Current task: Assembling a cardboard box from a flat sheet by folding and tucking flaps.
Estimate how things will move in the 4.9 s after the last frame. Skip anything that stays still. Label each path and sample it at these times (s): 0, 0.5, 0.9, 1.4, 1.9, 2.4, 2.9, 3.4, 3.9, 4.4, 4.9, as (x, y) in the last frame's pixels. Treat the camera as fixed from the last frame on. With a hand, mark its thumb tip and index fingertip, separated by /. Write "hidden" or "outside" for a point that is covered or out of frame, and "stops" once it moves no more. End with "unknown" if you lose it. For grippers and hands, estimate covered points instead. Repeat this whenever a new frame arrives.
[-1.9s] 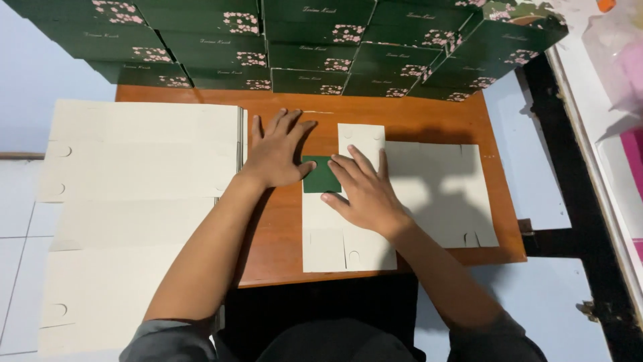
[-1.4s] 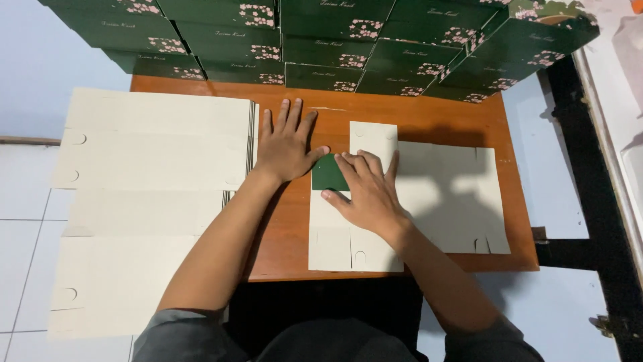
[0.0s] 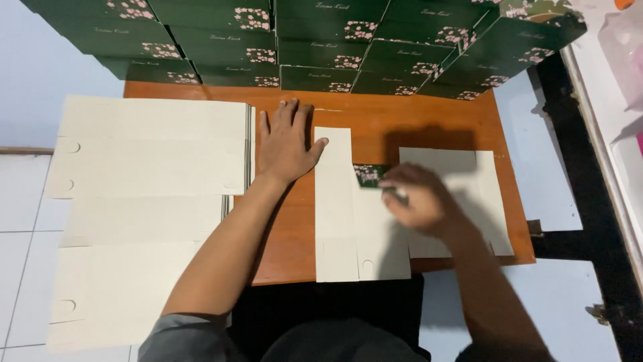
green floral cardboard box blank with white inside: (407, 204) (408, 205) (408, 204) (376, 196) (372, 199) stops
left hand: (325, 141)/(309, 108) (352, 185)/(354, 172) (354, 184)/(354, 171) (333, 170)/(330, 157) (331, 146)/(330, 135) (364, 182)/(370, 162) (365, 186)/(368, 164) (364, 189)/(374, 159) (366, 186)/(375, 158) (423, 205)/(427, 176) (426, 201)/(425, 174)
right hand: (385, 194)/(383, 187) (362, 198)/(372, 167) (361, 204)/(374, 169) (410, 161)/(404, 136) (398, 191)/(390, 170) (376, 190)/(383, 161) (376, 185)/(385, 161) (429, 157)/(425, 136) (422, 199)/(423, 178) (422, 201)/(428, 183) (420, 189)/(433, 166)

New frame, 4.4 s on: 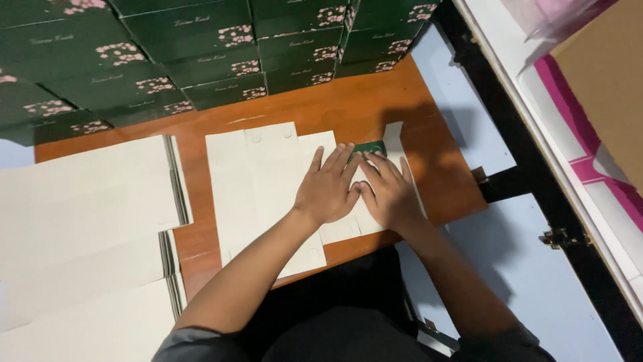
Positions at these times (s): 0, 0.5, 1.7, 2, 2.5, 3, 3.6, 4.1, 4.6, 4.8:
green floral cardboard box blank with white inside: (313, 194) (312, 193) (314, 190) (313, 191) (310, 190) (303, 206) (316, 205) (313, 221) (312, 218) (304, 207)
left hand: (359, 187)/(359, 156) (359, 182)/(356, 155) (355, 177)/(355, 155) (357, 177)/(355, 155) (357, 178)/(355, 155) (273, 199)/(269, 177) (295, 310)/(283, 263) (302, 337)/(295, 287) (299, 343)/(293, 292) (290, 329)/(279, 281)
right hand: (360, 182)/(360, 163) (358, 171)/(363, 145) (395, 145)/(385, 115) (398, 155)/(392, 146) (394, 165)/(390, 140) (424, 143)/(424, 120) (421, 221)/(424, 223) (385, 182)/(392, 182) (320, 114)/(326, 113) (324, 93)/(331, 87)

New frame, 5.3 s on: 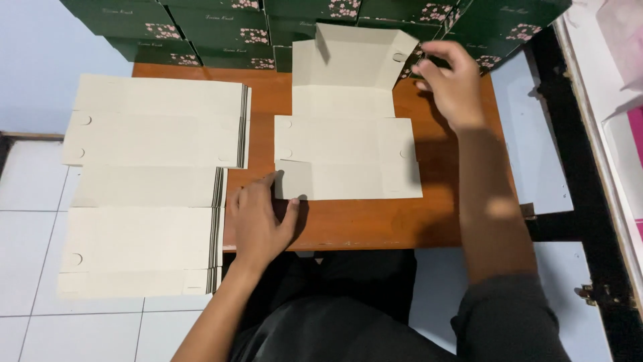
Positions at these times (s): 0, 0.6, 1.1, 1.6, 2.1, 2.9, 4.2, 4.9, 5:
green floral cardboard box blank with white inside: (347, 121) (347, 117) (347, 113) (346, 98) (345, 99) (346, 98) (341, 96) stops
left hand: (295, 198)/(277, 175) (311, 195)/(298, 164) (308, 166)/(302, 145) (304, 123)/(302, 110) (336, 116)/(331, 99) (395, 138)/(380, 140) (387, 134)/(379, 141) (375, 136)/(377, 137) (374, 136)/(376, 138)
right hand: (424, 63)/(423, 51) (418, 188)/(418, 185) (403, 161)/(404, 149) (397, 120)/(397, 114) (387, 130)/(390, 121) (408, 132)/(415, 143) (393, 143)/(403, 124) (399, 139)/(403, 135) (400, 138)/(403, 135)

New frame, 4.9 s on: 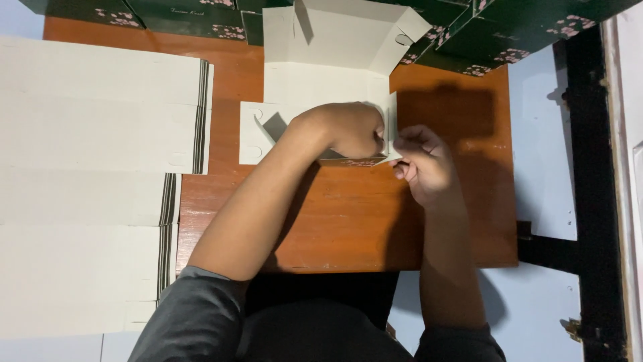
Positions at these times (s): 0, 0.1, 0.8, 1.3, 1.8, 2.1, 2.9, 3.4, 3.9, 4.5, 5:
green floral cardboard box blank with white inside: (328, 86) (328, 87) (343, 86) (341, 218) (335, 202) (349, 214) (318, 177) (311, 175) stops
left hand: (367, 147)/(369, 144) (366, 148)/(367, 146) (385, 86)/(368, 76) (343, 239)/(359, 210) (363, 235)/(355, 193) (347, 236)/(347, 188) (357, 102)/(362, 98) (368, 119)/(365, 98) (360, 119)/(367, 96) (359, 123)/(369, 88) (362, 112)/(374, 83)
right hand: (395, 145)/(400, 139) (395, 144)/(400, 139) (381, 146)/(388, 112) (407, 135)/(406, 118) (483, 128)/(472, 132) (497, 139)/(485, 144) (399, 109)/(379, 109) (423, 107)/(413, 110) (397, 111)/(399, 101) (379, 96)/(390, 83) (373, 95)/(388, 81)

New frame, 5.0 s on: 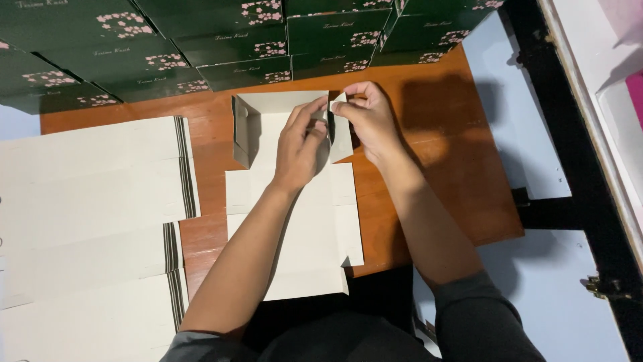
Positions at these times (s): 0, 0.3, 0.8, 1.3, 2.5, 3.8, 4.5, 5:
green floral cardboard box blank with white inside: (293, 192) (293, 191) (293, 191) (293, 191) (293, 189) (288, 201) (287, 194) (286, 174)
left hand: (322, 125)/(327, 97) (322, 121)/(326, 97) (326, 124)/(322, 107) (331, 126)/(325, 106) (326, 124)/(326, 109) (246, 226)/(245, 199) (244, 205)/(236, 190) (239, 163)/(221, 159)
right hand: (332, 107)/(343, 90) (329, 103)/(340, 99) (336, 97)/(343, 100) (333, 102)/(339, 99) (348, 98)/(338, 91) (338, 225)/(331, 187) (334, 197)/(335, 176) (336, 156)/(351, 144)

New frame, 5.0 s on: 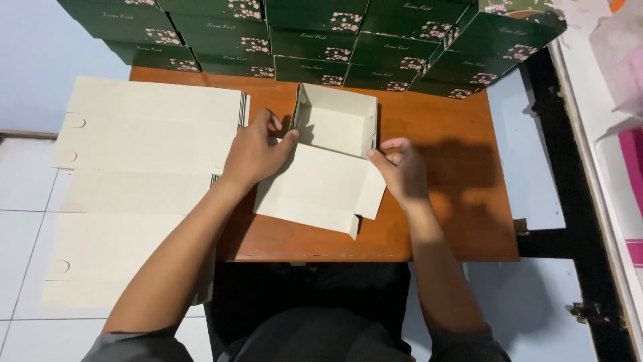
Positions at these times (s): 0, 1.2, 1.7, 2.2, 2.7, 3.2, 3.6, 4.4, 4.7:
green floral cardboard box blank with white inside: (327, 156) (328, 137) (325, 138) (327, 137) (329, 137) (328, 137) (328, 139) (365, 149) (380, 152)
left hand: (294, 134)/(279, 130) (342, 129)/(340, 115) (363, 131)/(356, 123) (358, 120)/(358, 127) (361, 119)/(361, 130) (359, 128)/(361, 128) (361, 130)/(361, 127) (304, 108)/(301, 73) (342, 128)/(342, 115)
right hand: (371, 151)/(384, 146) (366, 128)/(369, 121) (369, 128)/(373, 118) (376, 123)/(379, 111) (364, 129)/(376, 113) (366, 127)/(376, 114) (366, 129)/(370, 119) (398, 116)/(397, 113) (400, 117)/(398, 112)

